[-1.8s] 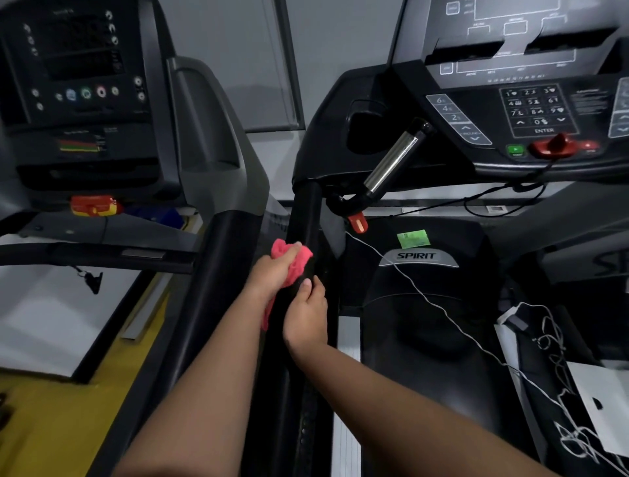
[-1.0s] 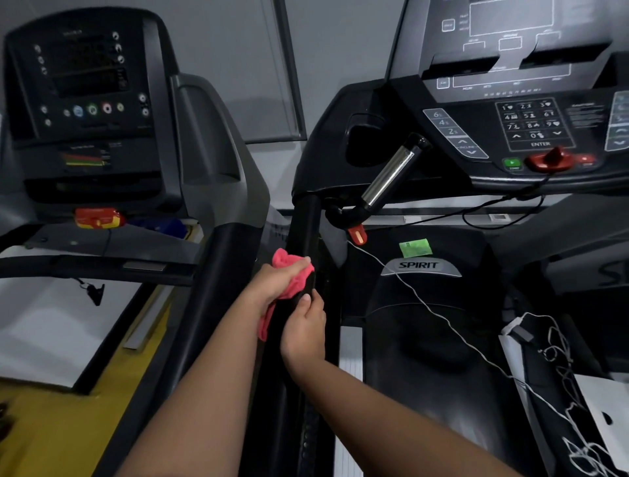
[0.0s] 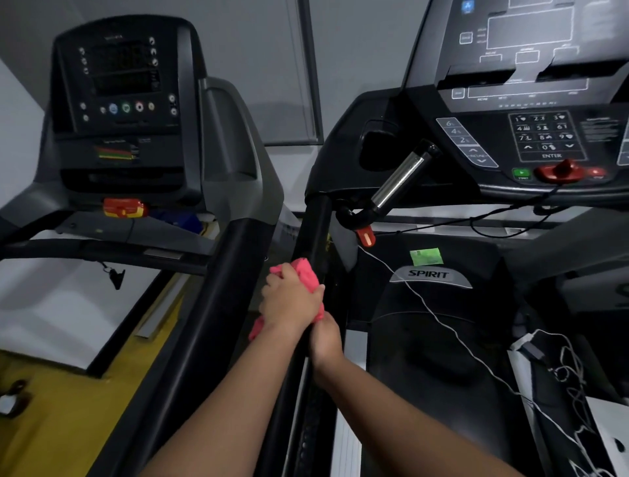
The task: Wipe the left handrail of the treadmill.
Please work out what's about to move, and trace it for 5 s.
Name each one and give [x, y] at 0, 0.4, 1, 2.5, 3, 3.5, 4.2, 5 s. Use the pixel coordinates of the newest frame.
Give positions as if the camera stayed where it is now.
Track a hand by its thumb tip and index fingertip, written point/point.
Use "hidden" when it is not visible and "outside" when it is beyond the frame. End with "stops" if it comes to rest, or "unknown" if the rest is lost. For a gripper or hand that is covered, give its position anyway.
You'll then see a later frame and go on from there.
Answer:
pink cleaning cloth: [298, 285] [312, 258] [308, 259] [299, 252] [312, 257] [301, 265] [322, 266] [290, 260]
left hand: [319, 284]/[283, 266] [326, 256]/[302, 255] [318, 271]/[296, 254] [319, 237]/[314, 245] [329, 262]/[306, 254] [305, 285]/[319, 247] [339, 270]/[328, 270] [303, 235]/[318, 253]
right hand: [309, 314]/[298, 316] [311, 293]/[306, 299] [304, 292]/[302, 299] [314, 287]/[312, 295] [311, 286]/[309, 295] [279, 330]/[289, 316] [309, 289]/[307, 295] [303, 290]/[304, 292]

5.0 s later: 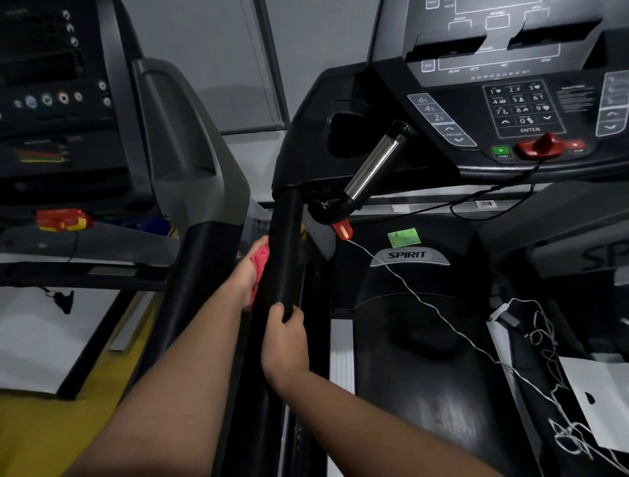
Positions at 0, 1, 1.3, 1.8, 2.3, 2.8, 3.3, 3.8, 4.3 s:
pink cleaning cloth: [259, 266] [254, 271] [251, 299] [267, 267] [259, 275] [283, 224] [281, 237] [280, 216] [291, 220]
left hand: [271, 237]/[290, 254] [266, 250]/[283, 263] [262, 268]/[274, 279] [275, 247]/[278, 271] [269, 254]/[277, 273] [300, 209]/[288, 217] [289, 219]/[275, 235] [294, 191]/[292, 210] [299, 201]/[289, 223]
right hand: [276, 302]/[278, 301] [275, 301]/[275, 302] [276, 301]/[290, 293] [279, 267]/[279, 278] [282, 242]/[289, 261] [296, 244]/[292, 260] [298, 261]/[289, 268] [300, 264]/[296, 270] [298, 266]/[296, 274]

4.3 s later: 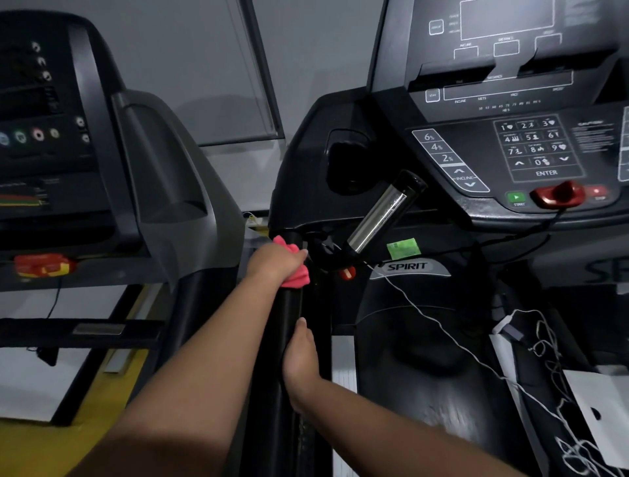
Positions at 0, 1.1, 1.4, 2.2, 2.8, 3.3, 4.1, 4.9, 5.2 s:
pink cleaning cloth: [292, 266] [282, 270] [286, 294] [285, 269] [267, 286] [262, 309] [287, 282] [291, 325] [295, 296]
left hand: [300, 245]/[290, 269] [304, 281]/[304, 248] [310, 313]/[314, 282] [296, 251]/[290, 271] [277, 249]/[284, 269] [267, 291]/[283, 303] [313, 287]/[314, 273] [271, 270]/[276, 257] [272, 276]/[276, 257]
right hand: [301, 320]/[298, 322] [293, 330]/[271, 338] [295, 337]/[277, 341] [296, 330]/[278, 346] [298, 330]/[296, 326] [301, 326]/[301, 324] [326, 300]/[318, 291] [305, 303]/[282, 316] [300, 276]/[291, 283]

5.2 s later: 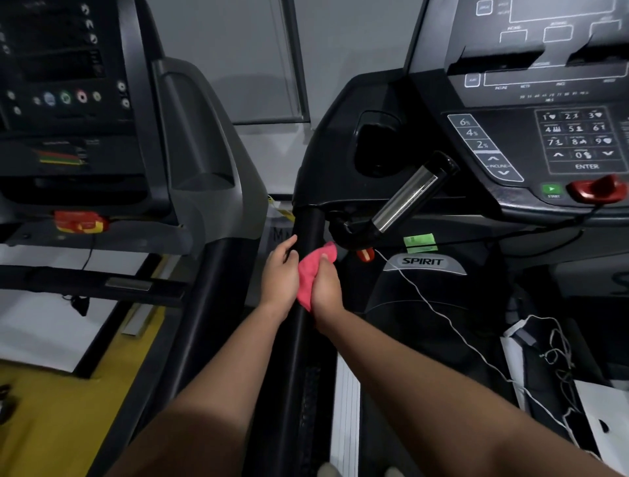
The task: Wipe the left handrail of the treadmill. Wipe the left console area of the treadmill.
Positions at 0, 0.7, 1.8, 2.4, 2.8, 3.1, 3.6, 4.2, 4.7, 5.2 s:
pink cleaning cloth: [313, 271] [306, 244] [357, 229] [425, 171] [420, 170] [421, 170] [416, 172] [423, 182] [419, 185] [411, 176]
left hand: [293, 249]/[298, 231] [279, 267]/[291, 263] [319, 223]/[300, 236] [318, 219]/[297, 226] [317, 220]/[294, 228] [318, 219]/[293, 227] [319, 221]/[295, 226] [318, 218]/[293, 215] [328, 218]/[302, 225] [327, 217]/[299, 223]
right hand: [320, 252]/[310, 259] [287, 249]/[299, 219] [349, 214]/[344, 201] [417, 153]/[422, 157] [416, 150]/[425, 153] [415, 143]/[425, 157] [409, 160]/[417, 144] [411, 159]/[438, 153] [404, 166]/[445, 154] [406, 152]/[416, 156]

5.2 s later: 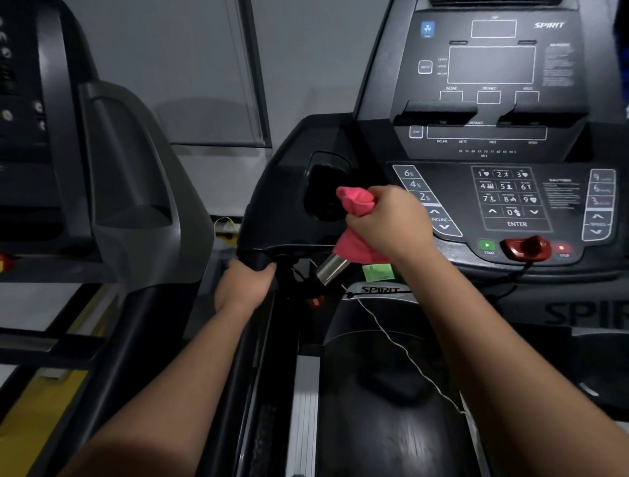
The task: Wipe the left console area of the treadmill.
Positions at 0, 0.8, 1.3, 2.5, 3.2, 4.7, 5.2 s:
pink cleaning cloth: [357, 228] [356, 246] [343, 258] [378, 230] [396, 195] [319, 276] [316, 274]
left hand: [274, 261]/[244, 266] [274, 263]/[247, 269] [273, 263]/[243, 266] [273, 260]/[243, 264] [273, 262]/[241, 265] [239, 254]/[236, 265] [239, 257]/[240, 268]
right hand: [350, 204]/[361, 207] [309, 244]/[331, 238] [319, 280]/[322, 251] [387, 201]/[379, 209] [403, 172]/[404, 176] [284, 306]/[286, 275] [276, 294]/[279, 276]

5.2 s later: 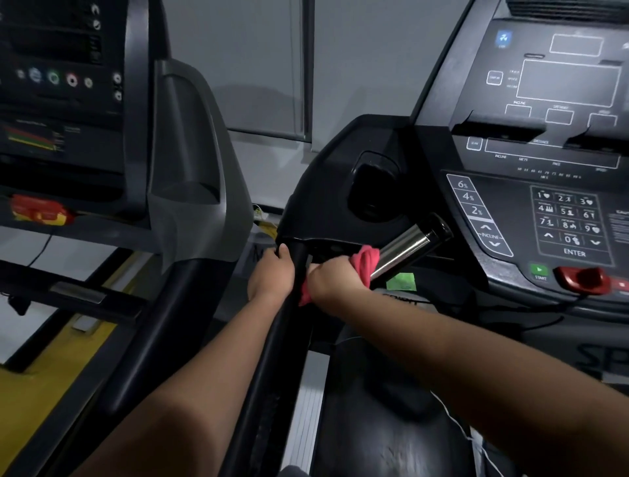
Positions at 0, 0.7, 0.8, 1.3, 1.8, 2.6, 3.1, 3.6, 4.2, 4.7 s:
pink cleaning cloth: [352, 270] [354, 272] [353, 275] [401, 236] [350, 270] [361, 266] [399, 223] [362, 286] [442, 260] [456, 176]
right hand: [311, 284]/[315, 267] [328, 291]/[329, 274] [340, 290]/[341, 278] [374, 229]/[393, 242] [307, 277]/[327, 270] [354, 298]/[358, 267] [392, 225]/[410, 201] [337, 274]/[372, 267] [418, 259]/[429, 240] [425, 174]/[447, 158]

